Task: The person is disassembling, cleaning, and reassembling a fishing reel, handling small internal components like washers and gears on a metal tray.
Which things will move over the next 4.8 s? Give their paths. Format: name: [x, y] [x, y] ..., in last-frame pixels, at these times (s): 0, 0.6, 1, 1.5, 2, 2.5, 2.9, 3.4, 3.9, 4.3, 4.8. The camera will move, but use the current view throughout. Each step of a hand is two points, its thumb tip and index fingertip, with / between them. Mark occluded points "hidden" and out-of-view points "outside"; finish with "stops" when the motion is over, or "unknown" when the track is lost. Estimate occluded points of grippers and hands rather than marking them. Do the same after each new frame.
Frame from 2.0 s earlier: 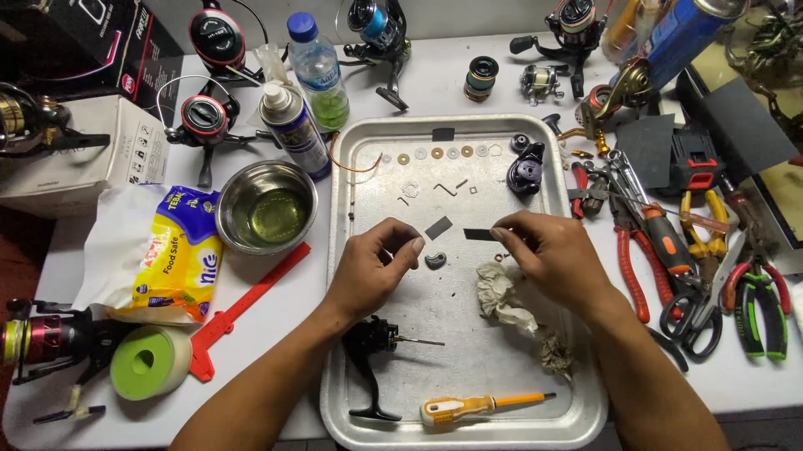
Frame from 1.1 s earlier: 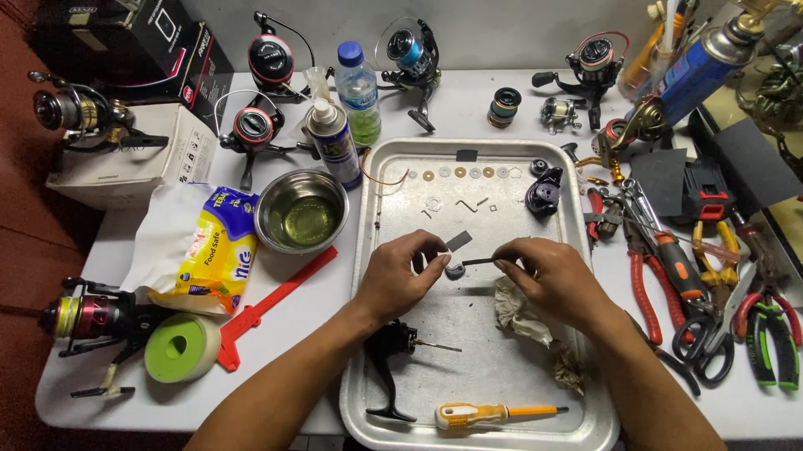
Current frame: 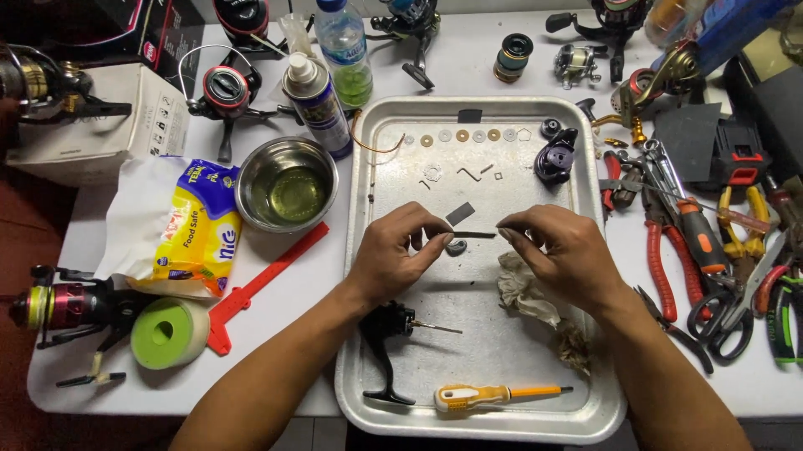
black and green sandpaper strip: [473, 234] [474, 234] [422, 238] [406, 274] stops
crumpled white tissue: [523, 288] [523, 288] [523, 288] [529, 297] [562, 318] [563, 291] [621, 233] [587, 228] [571, 331] stops
small dirty tissue wad: [572, 346] [572, 346] [572, 346] [572, 346] [572, 346] [572, 346] [572, 346] [572, 346] [572, 346] [576, 346] [630, 232]
left hand: [450, 233]/[450, 233] [449, 235]/[445, 232] [404, 236]/[397, 233] [395, 239]/[381, 228] [407, 228]/[395, 223] [406, 231]/[396, 224] [394, 242]/[390, 220] [403, 291]/[406, 257] [406, 324]/[417, 274] [404, 319]/[416, 269] [406, 331]/[421, 268]
right hand: [506, 231]/[499, 225] [508, 249]/[504, 232] [520, 241]/[518, 225] [533, 291]/[538, 283] [560, 311]/[553, 292] [571, 291]/[559, 271] [638, 215]/[641, 196] [584, 206]/[591, 196] [549, 297]/[550, 269] [571, 358]/[584, 353] [610, 253]/[617, 207]

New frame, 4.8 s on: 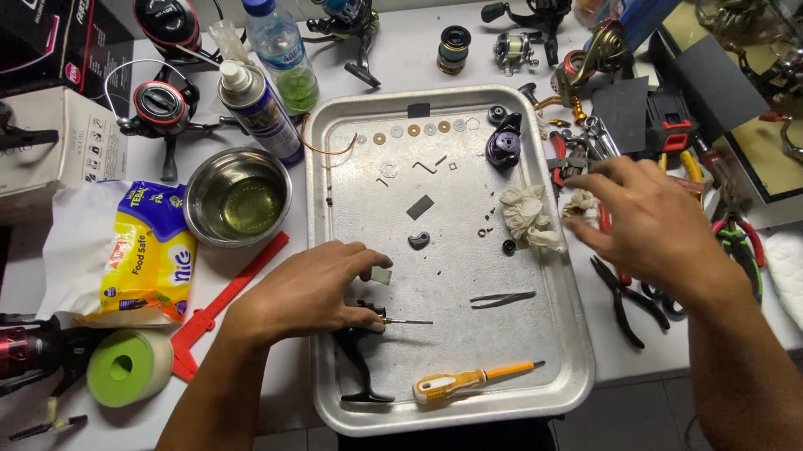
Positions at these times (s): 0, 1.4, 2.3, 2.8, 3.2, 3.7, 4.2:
tiny screw: hidden [486, 216] [484, 212] [483, 270] [492, 204] hidden hidden
left hand: [378, 329]/[387, 266] [395, 314]/[382, 275] [392, 262]/[385, 245] [437, 281]/[436, 269] [389, 241]/[389, 232] [294, 181]/[292, 180] [314, 230]/[311, 223]
right hand: [564, 228]/[566, 184] [521, 209]/[524, 196] [492, 212]/[488, 208] [481, 268]/[479, 269] [501, 209]/[497, 197] [487, 212]/[486, 200] [341, 221]/[335, 217]

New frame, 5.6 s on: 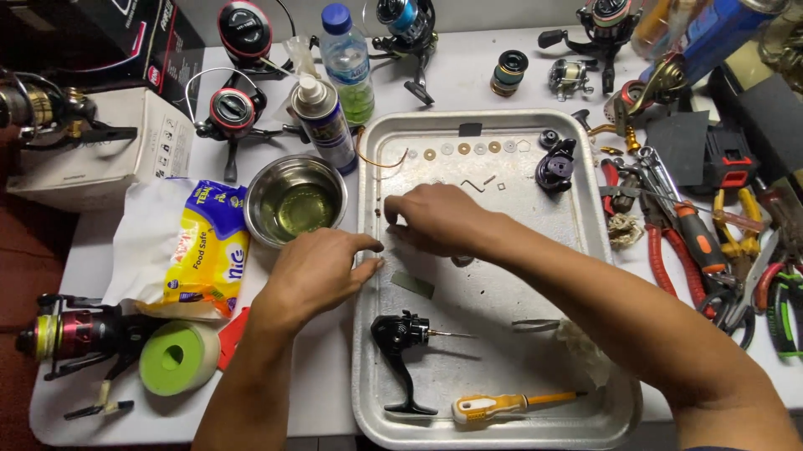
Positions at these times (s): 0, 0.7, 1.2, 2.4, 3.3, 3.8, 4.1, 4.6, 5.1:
black reel body with shaft: [400, 333] [400, 333] [400, 333] [400, 333] [400, 333] [400, 333] [400, 333] [412, 334] [451, 320]
left hand: [373, 260]/[376, 251] [370, 260]/[372, 241] [363, 255]/[363, 239] [358, 256]/[359, 235] [376, 262]/[375, 242] [370, 263]/[370, 242] [370, 264]/[365, 253] [418, 359]/[416, 316] [460, 353]/[473, 313]
right hand: [399, 230]/[397, 220] [540, 244]/[539, 237] [436, 223]/[430, 215] [406, 212]/[403, 205] [548, 259]/[549, 250] [443, 233]/[442, 225] [393, 241]/[385, 230] [566, 289]/[571, 272] [548, 320]/[549, 305]

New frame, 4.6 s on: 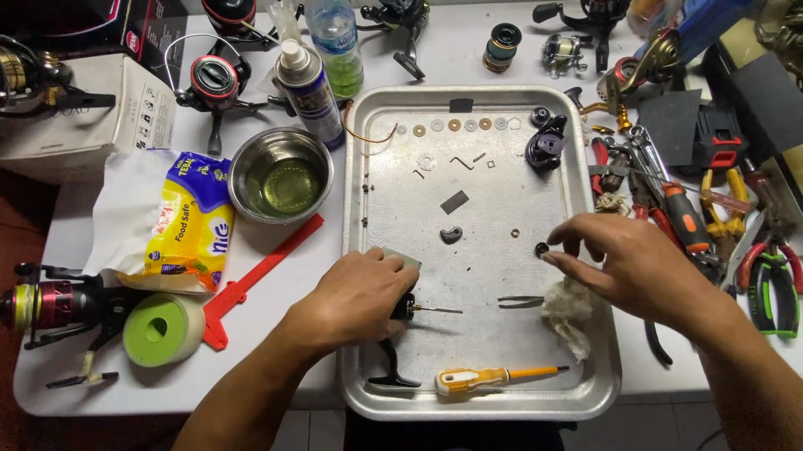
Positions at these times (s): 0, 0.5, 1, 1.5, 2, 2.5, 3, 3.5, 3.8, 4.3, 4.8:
black reel body with shaft: [397, 309] [432, 293] [445, 256] [440, 262] [436, 264] [429, 236] [416, 241] [414, 232] [402, 213] [403, 211] [394, 206]
orange screwdriver: [499, 377] [499, 377] [499, 377] [499, 377] [499, 377] [499, 377] [480, 379] [544, 240] [546, 228] [536, 228] [522, 233]
left hand: [403, 333]/[401, 292] [439, 323]/[454, 284] [454, 283]/[454, 240] [428, 215]/[439, 228] [420, 205]/[455, 242] [399, 201]/[437, 215] [381, 214]/[451, 207] [377, 217]/[439, 202] [399, 221]/[411, 193] [398, 219]/[410, 189] [403, 218]/[403, 183]
right hand: [549, 264]/[555, 248] [529, 292]/[530, 278] [500, 293]/[489, 265] [516, 247]/[504, 262] [516, 228]/[511, 259] [509, 259]/[516, 254] [468, 395]/[469, 372] [594, 233]/[572, 203] [580, 239]/[582, 215] [563, 238]/[572, 218] [560, 256]/[551, 223]

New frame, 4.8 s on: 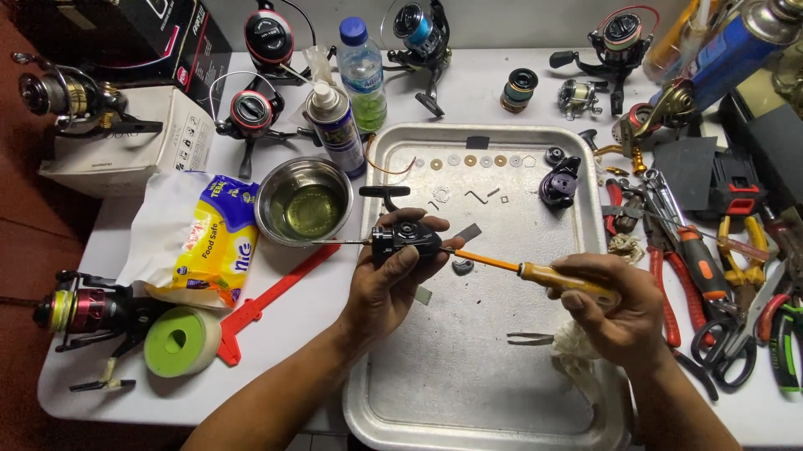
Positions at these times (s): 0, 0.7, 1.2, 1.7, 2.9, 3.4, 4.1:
orange screwdriver: [532, 272] [521, 272] [519, 275] [518, 280] [526, 275] [519, 265] [521, 265]
left hand: [416, 252]/[418, 218] [394, 235]/[409, 215] [395, 234]/[408, 223] [393, 239]/[405, 222] [376, 230]/[415, 221] [366, 224]/[403, 214] [364, 223]/[403, 216]
right hand: [568, 298]/[561, 265] [529, 283]/[520, 258] [526, 297]/[524, 263] [527, 299]/[525, 278] [569, 296]/[568, 261] [563, 283]/[576, 228] [576, 272]/[571, 220]

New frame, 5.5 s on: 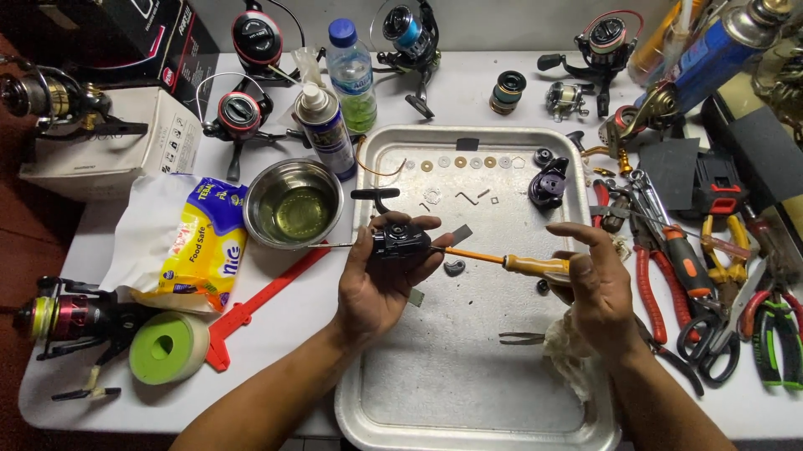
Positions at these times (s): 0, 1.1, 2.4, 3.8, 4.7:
black reel body with shaft: [401, 242] [399, 241] [399, 238] [400, 240] [402, 352]
orange screwdriver: [517, 263] [514, 258] [514, 256] [532, 279] [550, 260]
left hand: [362, 227]/[402, 219] [361, 228]/[398, 216] [360, 228]/[398, 215] [375, 229]/[405, 220] [403, 354]/[420, 344]
right hand: [581, 262]/[556, 229] [551, 272]/[557, 219] [558, 252]/[551, 217] [568, 285]/[545, 271] [593, 263]/[567, 245]

